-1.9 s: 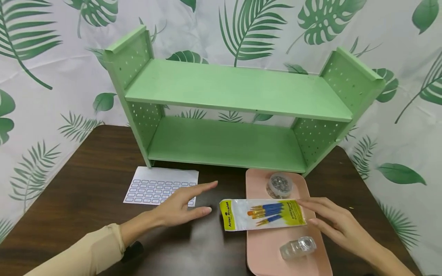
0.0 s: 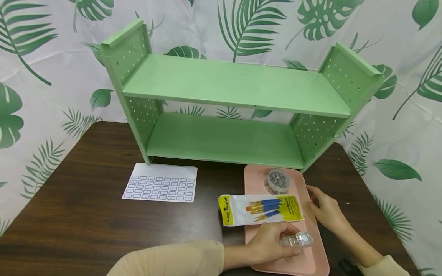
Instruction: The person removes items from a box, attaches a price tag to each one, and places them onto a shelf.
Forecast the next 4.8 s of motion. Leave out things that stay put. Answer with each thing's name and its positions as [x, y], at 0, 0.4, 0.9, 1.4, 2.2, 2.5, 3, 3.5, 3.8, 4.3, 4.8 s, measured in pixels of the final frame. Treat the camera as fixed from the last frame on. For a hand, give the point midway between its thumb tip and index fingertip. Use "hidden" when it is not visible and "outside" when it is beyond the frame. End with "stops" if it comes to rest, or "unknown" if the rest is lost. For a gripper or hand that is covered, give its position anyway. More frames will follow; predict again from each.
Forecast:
clear glass perfume bottle: [296, 241] [297, 241] [298, 241] [238, 204] [173, 212] stops
left hand: [302, 242] [302, 243] [300, 241] [237, 204] [173, 210] [172, 212] [171, 212] [168, 206] [147, 179] [133, 165] [137, 166]

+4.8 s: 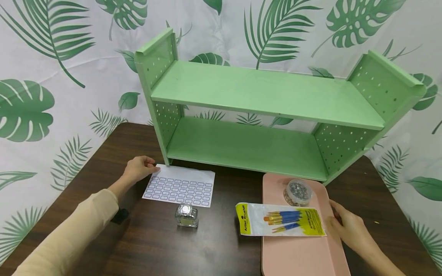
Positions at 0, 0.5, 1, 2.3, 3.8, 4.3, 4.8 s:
white sheet of price labels: [180, 186] [180, 186] [179, 186] [179, 185] [191, 182] [196, 180] [197, 175]
left hand: [158, 166] [159, 168] [159, 166] [156, 168] [164, 164] [168, 161] [170, 159]
right hand: [331, 209] [332, 209] [332, 209] [248, 178] [227, 175] [233, 172] [228, 156]

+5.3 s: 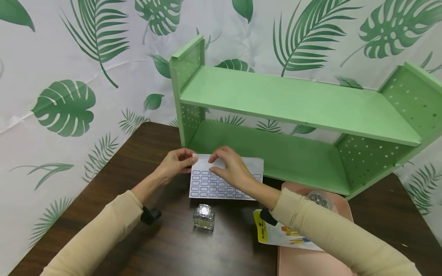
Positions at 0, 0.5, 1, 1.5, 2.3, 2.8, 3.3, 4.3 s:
white sheet of price labels: [226, 178] [230, 179] [231, 182] [232, 182] [230, 185] [229, 186] stops
right hand: [212, 167] [206, 170] stops

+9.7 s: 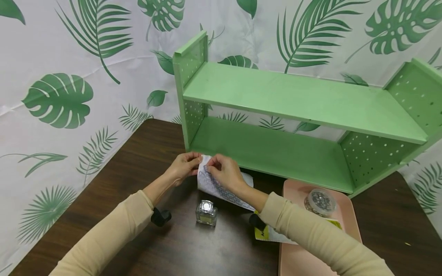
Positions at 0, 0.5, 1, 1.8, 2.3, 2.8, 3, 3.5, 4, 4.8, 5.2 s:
white sheet of price labels: [225, 182] [220, 187] [217, 191] stops
small blue-bordered price sticker: [206, 168] [212, 167] [222, 180] [228, 192] [228, 194] [220, 206] [214, 212] [207, 220] stops
left hand: [206, 158] [200, 161] [192, 168] [226, 192] [224, 195] [217, 205] [210, 213] [203, 220] stops
right hand: [211, 166] [216, 166] [225, 178] [232, 194] [234, 194] [226, 207] [219, 214] [213, 222] stops

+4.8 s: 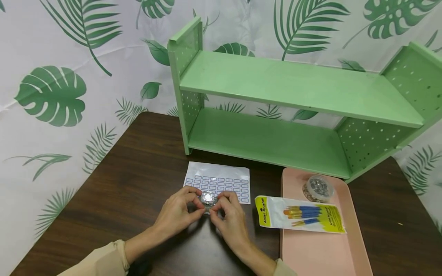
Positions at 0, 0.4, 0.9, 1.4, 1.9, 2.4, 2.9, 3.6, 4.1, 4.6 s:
clear glass perfume bottle: [208, 203] [208, 203] [208, 203] [208, 203] [208, 202] [207, 203] [207, 204] [207, 204] [209, 202] [227, 156]
small blue-bordered price sticker: [207, 212] [207, 212] [208, 212] [208, 211] [208, 210] [205, 209] [206, 210] [205, 210] [207, 208] [224, 164]
left hand: [205, 210] [205, 211] [205, 210] [205, 209] [204, 208] [197, 200] [180, 117] [188, 108] stops
right hand: [214, 211] [215, 212] [216, 210] [215, 203] [213, 204] [214, 204] [213, 204] [214, 204] [216, 201] [236, 155]

